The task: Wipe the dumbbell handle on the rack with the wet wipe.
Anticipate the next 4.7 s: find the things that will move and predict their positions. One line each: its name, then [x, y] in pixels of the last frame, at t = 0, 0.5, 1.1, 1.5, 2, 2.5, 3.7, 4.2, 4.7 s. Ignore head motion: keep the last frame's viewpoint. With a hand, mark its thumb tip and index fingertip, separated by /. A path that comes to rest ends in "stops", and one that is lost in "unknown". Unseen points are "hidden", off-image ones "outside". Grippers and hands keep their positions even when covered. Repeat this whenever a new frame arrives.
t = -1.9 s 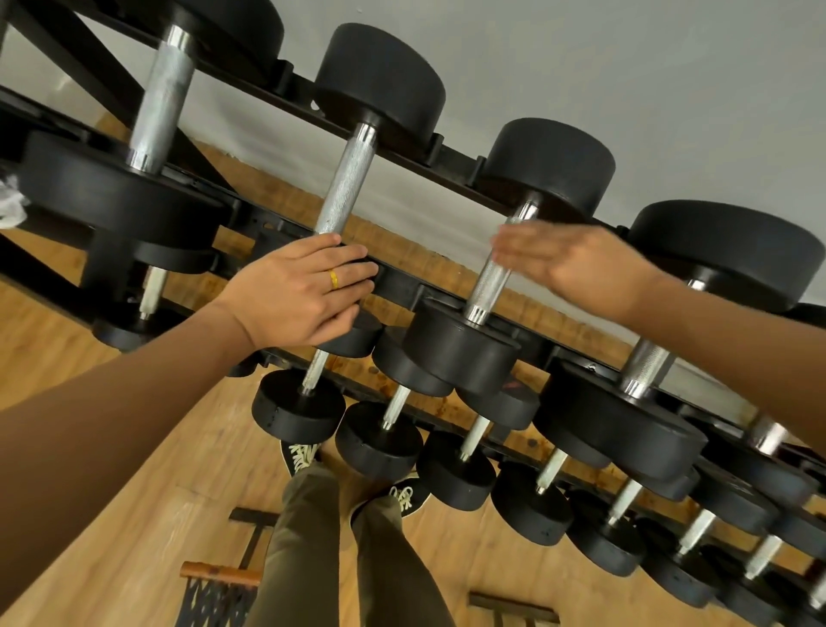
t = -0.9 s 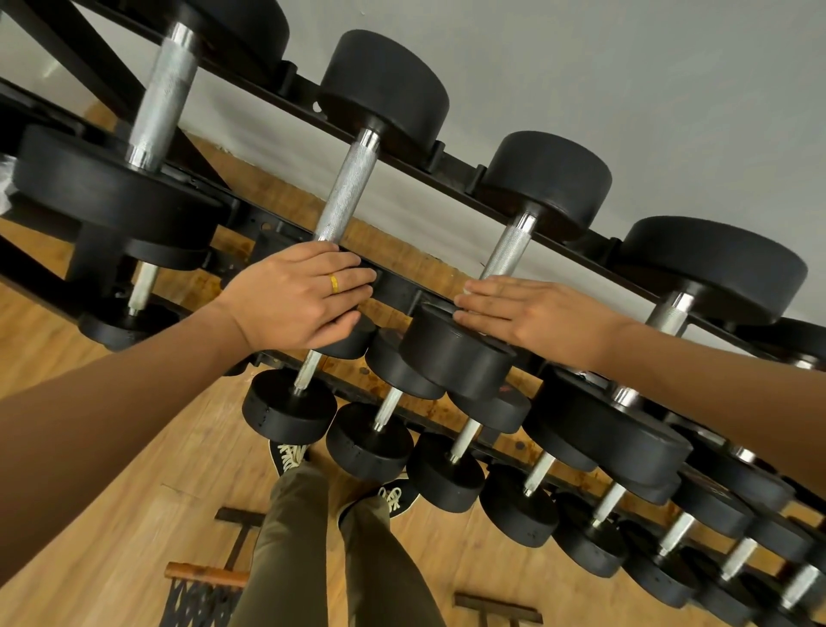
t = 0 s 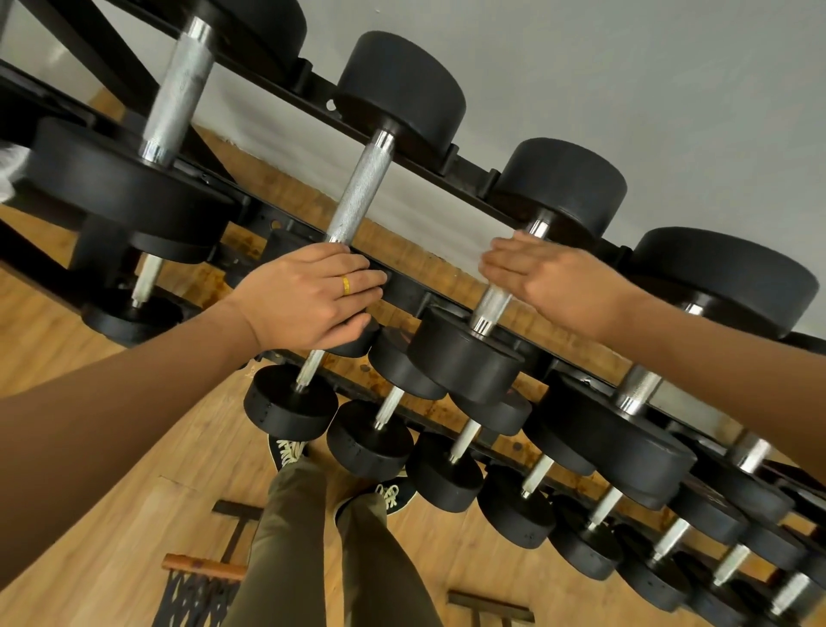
small crumpled wet wipe: hidden hidden hidden hidden hidden [714, 350] [695, 318] [697, 319] [686, 317]
left hand: [368, 307]/[375, 283] [368, 308]/[374, 286] [368, 309]/[375, 285] [366, 310]/[377, 288] [375, 316]/[383, 300] [588, 276]/[610, 255] [616, 241]/[609, 222] stops
right hand: [536, 289]/[489, 264] [539, 281]/[492, 243] [523, 338]/[467, 310] [542, 309]/[484, 273] [514, 276]/[506, 249] [732, 351]/[731, 335] [693, 325]/[699, 316] [689, 324]/[706, 318] [682, 325]/[688, 313]

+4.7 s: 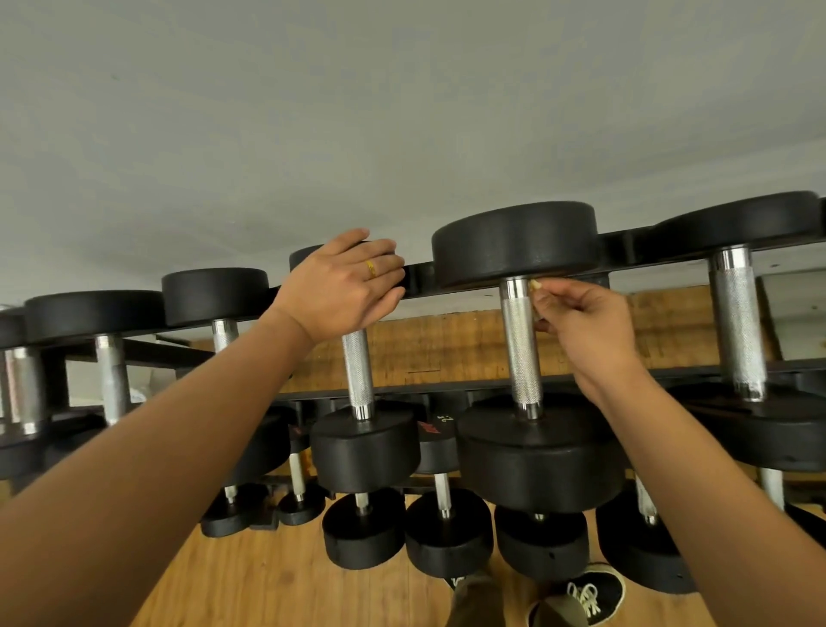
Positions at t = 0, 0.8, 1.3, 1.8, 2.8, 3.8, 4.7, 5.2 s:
small crumpled wet wipe: [534, 286] [533, 289] [539, 321] [551, 396] [534, 291] [551, 390] [533, 359] [540, 400]
right hand: [538, 295]/[532, 282] [537, 299]/[524, 287] [541, 332]/[529, 322] [551, 395]/[539, 385] [538, 300]/[532, 297] [550, 380]/[544, 373] [537, 366]/[535, 361] [541, 405]/[538, 395]

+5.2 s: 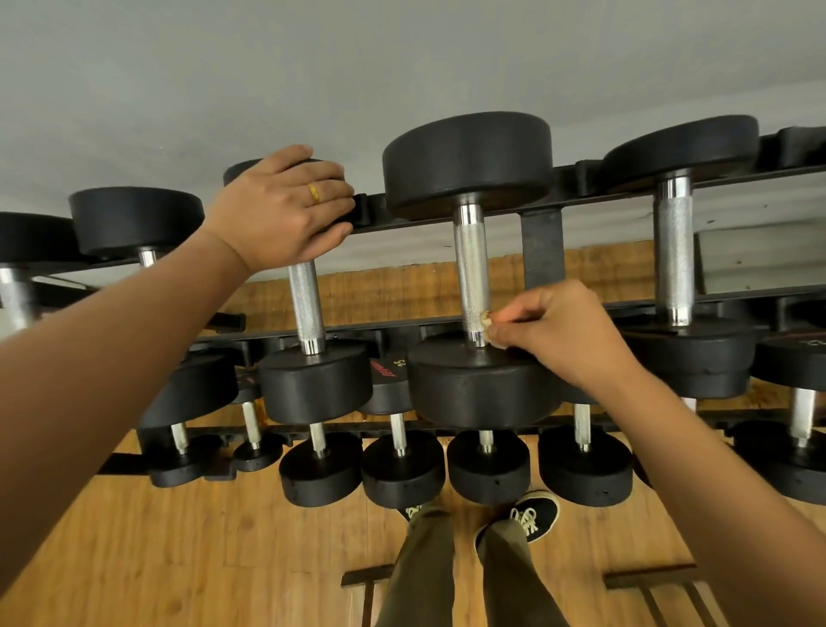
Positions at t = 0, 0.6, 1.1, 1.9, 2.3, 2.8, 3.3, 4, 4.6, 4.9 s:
small crumpled wet wipe: [489, 327] [473, 232] [479, 274] [480, 228] [470, 237] [473, 309] [471, 264] hidden hidden hidden
right hand: [490, 332]/[487, 322] [473, 233]/[474, 222] [480, 273]/[476, 265] [484, 228]/[482, 216] [473, 248]/[471, 249] [475, 310]/[474, 302] [493, 271]/[466, 254] [523, 249]/[457, 245] [534, 293]/[462, 290] [542, 305]/[455, 294]

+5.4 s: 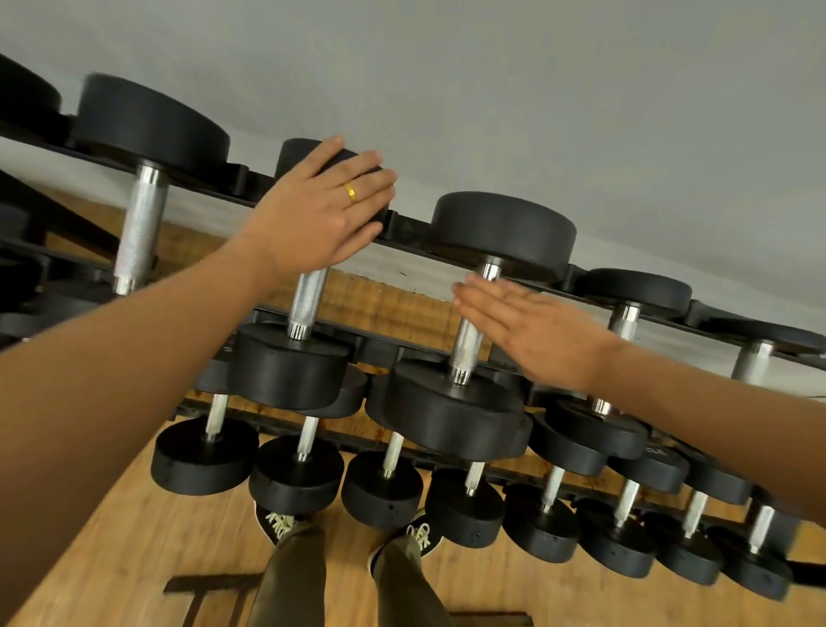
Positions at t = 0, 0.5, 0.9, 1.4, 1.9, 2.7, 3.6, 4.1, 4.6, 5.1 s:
small crumpled wet wipe: hidden hidden hidden hidden hidden hidden [582, 321] [659, 324] [647, 324] [638, 329]
left hand: [380, 214]/[384, 177] [380, 204]/[388, 179] [381, 205]/[391, 180] [381, 204]/[389, 179] [381, 204]/[390, 179] [381, 204]/[390, 184] [505, 251]/[532, 223] [559, 275]/[572, 244] stops
right hand: [516, 324]/[461, 294] [504, 370]/[443, 359] [506, 315]/[454, 286] [501, 327]/[448, 300] [497, 315]/[450, 287] [495, 371]/[435, 349] [594, 333]/[593, 306] [665, 328]/[665, 316] [643, 334]/[646, 321] [643, 332]/[654, 317]

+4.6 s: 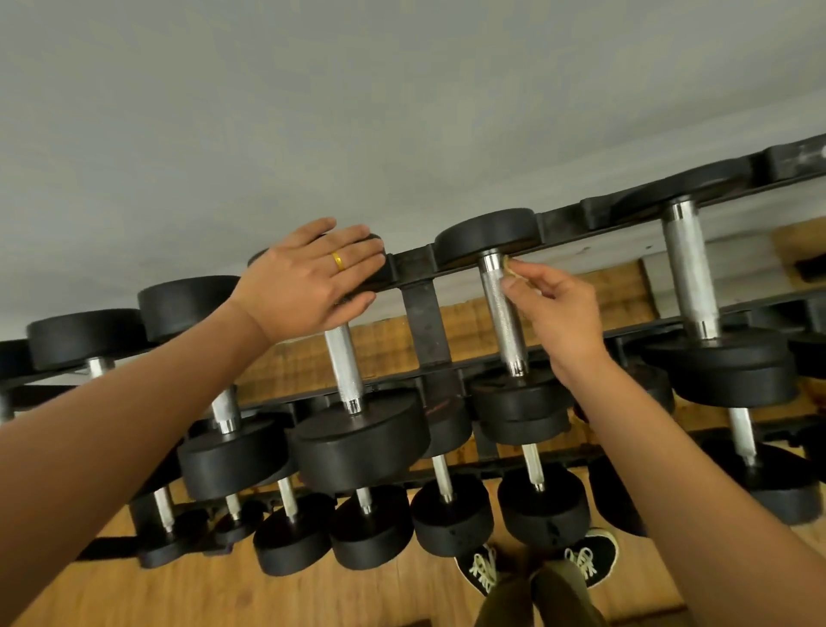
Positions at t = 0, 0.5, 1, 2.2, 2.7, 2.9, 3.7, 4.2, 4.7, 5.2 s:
small crumpled wet wipe: [508, 268] [519, 272] [512, 267] [517, 290] [522, 310] [514, 283] [530, 303] [516, 302] [521, 314] [533, 349]
right hand: [508, 281]/[508, 265] [525, 273]/[528, 251] [516, 285]/[509, 262] [520, 289]/[509, 274] [524, 305]/[513, 289] [520, 285]/[509, 270] [534, 298]/[526, 280] [518, 301]/[513, 286] [523, 311]/[515, 296] [532, 347]/[524, 335]

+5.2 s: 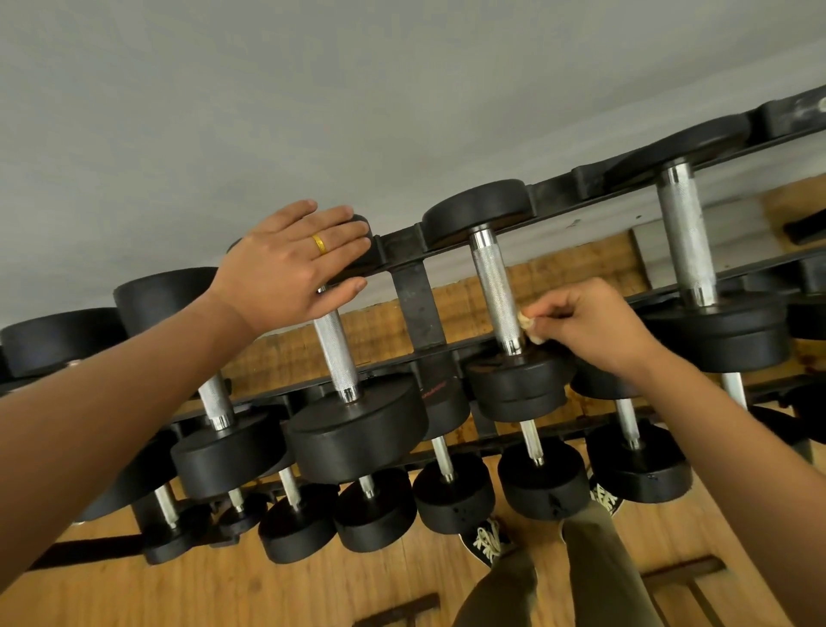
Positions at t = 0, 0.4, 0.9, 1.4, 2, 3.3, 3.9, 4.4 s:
small crumpled wet wipe: [529, 326] [498, 241] [502, 255] [514, 299] [520, 297] [514, 316] [479, 244] [490, 258]
right hand: [529, 324]/[520, 312] [501, 238]/[495, 229] [505, 254]/[498, 242] [516, 296]/[512, 284] [525, 291]/[521, 274] [520, 316]/[515, 306] [487, 238]/[483, 233] [496, 256]/[493, 251]

